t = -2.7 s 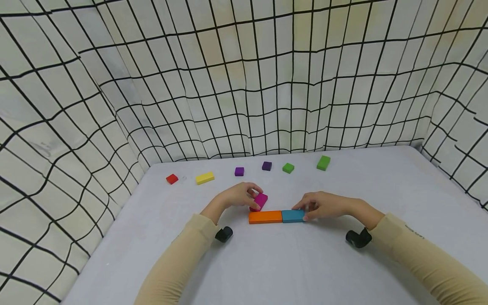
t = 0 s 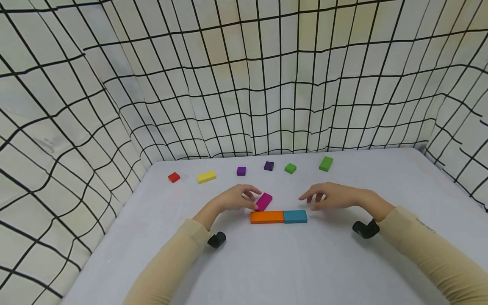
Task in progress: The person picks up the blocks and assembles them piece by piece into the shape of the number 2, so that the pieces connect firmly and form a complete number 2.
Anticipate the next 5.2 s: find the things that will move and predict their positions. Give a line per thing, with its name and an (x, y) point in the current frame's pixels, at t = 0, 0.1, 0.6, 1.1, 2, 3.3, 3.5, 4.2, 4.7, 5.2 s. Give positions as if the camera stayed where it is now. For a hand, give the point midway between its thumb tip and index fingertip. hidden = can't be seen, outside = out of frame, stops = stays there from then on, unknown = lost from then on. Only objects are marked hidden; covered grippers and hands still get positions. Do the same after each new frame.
long green block: (326, 164) (326, 164) (326, 164) (326, 163) (326, 163) (321, 164) (322, 165) (311, 168) (304, 171) (293, 177)
right hand: (296, 204) (297, 199) (307, 171) (315, 162) (318, 164) (314, 165) (314, 166) (304, 169) (297, 171) (286, 177)

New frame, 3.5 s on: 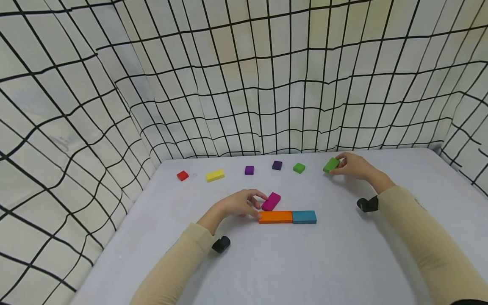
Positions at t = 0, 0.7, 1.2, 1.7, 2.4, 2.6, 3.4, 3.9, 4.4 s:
long green block: (332, 165) (321, 168) (313, 171) (302, 177) (292, 181) (290, 182) (287, 185) stops
right hand: (323, 166) (313, 169) (306, 171) (295, 176) (283, 182) (282, 182) (279, 186) stops

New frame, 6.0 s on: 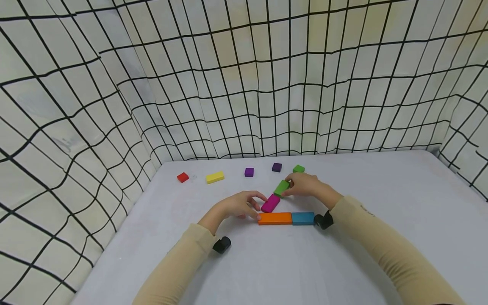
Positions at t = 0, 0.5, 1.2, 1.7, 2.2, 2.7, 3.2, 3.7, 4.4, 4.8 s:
right hand: (274, 188) (273, 188) (273, 188) (273, 189) (273, 189) (271, 189) (270, 192) (270, 192) (278, 181) (286, 171)

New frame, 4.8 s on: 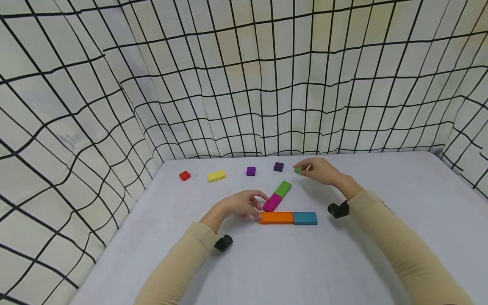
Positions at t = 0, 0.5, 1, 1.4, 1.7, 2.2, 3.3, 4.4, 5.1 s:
small green square block: (300, 169) (300, 169) (300, 169) (300, 169) (300, 169) (300, 169) (294, 172) (291, 176) (290, 177)
right hand: (288, 171) (292, 169) (292, 168) (290, 169) (290, 170) (291, 170) (286, 173) (282, 176) (280, 177)

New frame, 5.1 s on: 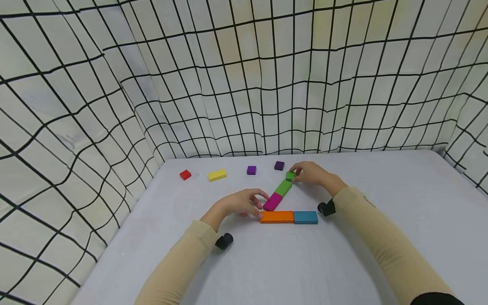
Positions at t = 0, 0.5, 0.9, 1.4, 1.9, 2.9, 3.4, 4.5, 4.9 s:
left hand: (256, 207) (257, 207) (257, 207) (256, 207) (257, 207) (257, 207) (256, 208) (254, 198) (249, 172)
right hand: (281, 176) (281, 177) (282, 177) (282, 178) (281, 178) (282, 178) (282, 177) (285, 183) (285, 196)

